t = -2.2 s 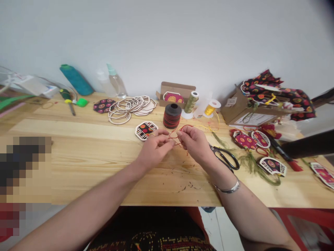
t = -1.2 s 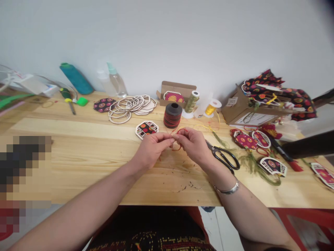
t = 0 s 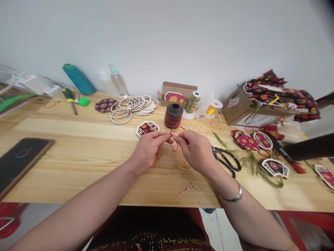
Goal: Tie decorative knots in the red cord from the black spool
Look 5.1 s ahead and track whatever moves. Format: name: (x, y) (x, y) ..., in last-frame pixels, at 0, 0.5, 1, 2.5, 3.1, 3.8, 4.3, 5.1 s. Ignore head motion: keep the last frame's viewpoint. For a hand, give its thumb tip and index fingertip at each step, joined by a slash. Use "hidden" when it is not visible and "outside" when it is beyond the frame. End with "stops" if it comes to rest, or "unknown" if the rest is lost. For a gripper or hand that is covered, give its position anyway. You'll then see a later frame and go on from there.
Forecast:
left hand: (173, 135)/(172, 136) (172, 135)/(170, 136) (172, 136)/(169, 137) (174, 136)/(174, 138) (176, 137)/(175, 142) (180, 147)/(179, 148) (177, 141)/(175, 143) (176, 139)/(176, 141)
right hand: (176, 138)/(177, 143) (172, 148)/(171, 151) (173, 143)/(175, 150) (173, 136)/(172, 139) (175, 134)/(177, 141) (180, 131)/(180, 138) (178, 131)/(181, 139) (174, 135)/(178, 143)

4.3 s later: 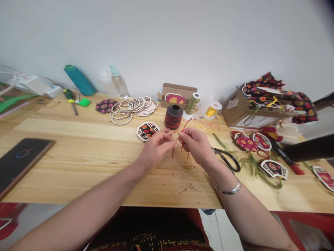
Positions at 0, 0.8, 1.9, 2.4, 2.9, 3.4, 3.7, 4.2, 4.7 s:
left hand: (177, 142)/(175, 144) (176, 140)/(176, 141) (175, 137)/(175, 139) (174, 137)/(173, 139) (170, 137)/(169, 137) (177, 140)/(174, 143) (178, 141)/(176, 144) (179, 141)/(178, 143) (179, 142)/(179, 143)
right hand: (178, 132)/(181, 140) (173, 136)/(178, 144) (177, 139)/(177, 146) (174, 141)/(172, 143) (167, 148)/(174, 152) (174, 134)/(170, 138) (174, 133)/(172, 141) stops

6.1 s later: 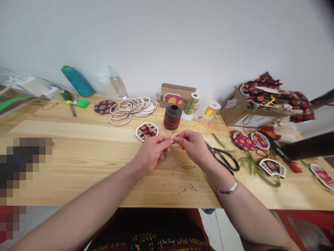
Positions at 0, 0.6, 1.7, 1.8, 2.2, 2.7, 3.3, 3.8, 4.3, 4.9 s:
left hand: (176, 140)/(174, 144) (180, 146)/(179, 148) (176, 144)/(176, 131) (177, 144)/(178, 134) (176, 143)/(179, 141) (177, 144)/(179, 144) (172, 137)/(173, 138) (171, 137)/(169, 137) (171, 136)/(168, 138) (178, 143)/(178, 144)
right hand: (174, 137)/(177, 142) (181, 135)/(179, 139) (174, 136)/(178, 142) (174, 136)/(178, 142) (173, 137)/(178, 142) (173, 140)/(180, 143) (175, 140)/(174, 143) (170, 146)/(172, 150) (179, 137)/(179, 145) (177, 134)/(177, 140)

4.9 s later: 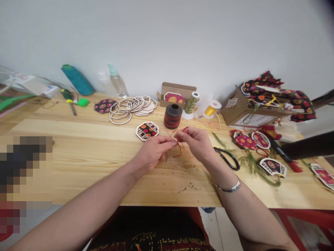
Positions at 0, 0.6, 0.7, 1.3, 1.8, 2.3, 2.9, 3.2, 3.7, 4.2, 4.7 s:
left hand: (178, 142)/(178, 143) (179, 141)/(179, 143) (179, 141)/(178, 143) (177, 139)/(176, 141) (177, 140)/(176, 143) (177, 140)/(175, 143) (178, 140)/(175, 144) (179, 141)/(176, 144) (177, 144)/(176, 143) (175, 150)/(183, 147) (174, 152)/(182, 149)
right hand: (177, 133)/(177, 139) (180, 127)/(179, 136) (180, 126)/(180, 137) (174, 135)/(178, 141) (176, 135)/(181, 142) (177, 134)/(180, 142) (176, 134)/(184, 142) (176, 135)/(185, 143) (178, 134)/(185, 142) (180, 132)/(181, 142) (178, 131)/(180, 142)

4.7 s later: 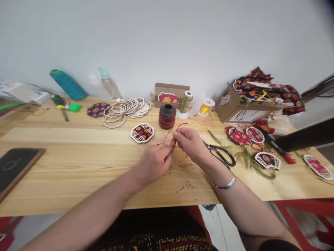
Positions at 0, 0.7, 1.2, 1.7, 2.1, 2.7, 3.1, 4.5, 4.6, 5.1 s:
red cord: (173, 140) (173, 139) (172, 139) (171, 140) (170, 140) (168, 137) (166, 136) (171, 140) stops
left hand: (170, 152)/(178, 149) (171, 144)/(170, 130) (171, 143)/(174, 136) (173, 141)/(173, 144) (172, 141)/(171, 145) (169, 138)/(169, 140) (168, 138)/(167, 140) (173, 142)/(173, 144) stops
right hand: (172, 131)/(175, 142) (171, 134)/(177, 142) (170, 135)/(176, 143) (169, 136)/(175, 143) (169, 136)/(174, 143) (172, 136)/(170, 141) (167, 142)/(169, 145) (169, 134)/(174, 141) stops

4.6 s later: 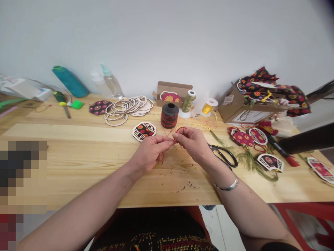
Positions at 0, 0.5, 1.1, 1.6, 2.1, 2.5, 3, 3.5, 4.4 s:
left hand: (176, 141)/(175, 143) (176, 141)/(175, 144) (176, 141)/(175, 143) (173, 139)/(172, 143) (172, 137)/(173, 138) (173, 142)/(172, 145) (177, 147)/(175, 150) (175, 141)/(176, 135) (173, 140)/(175, 140)

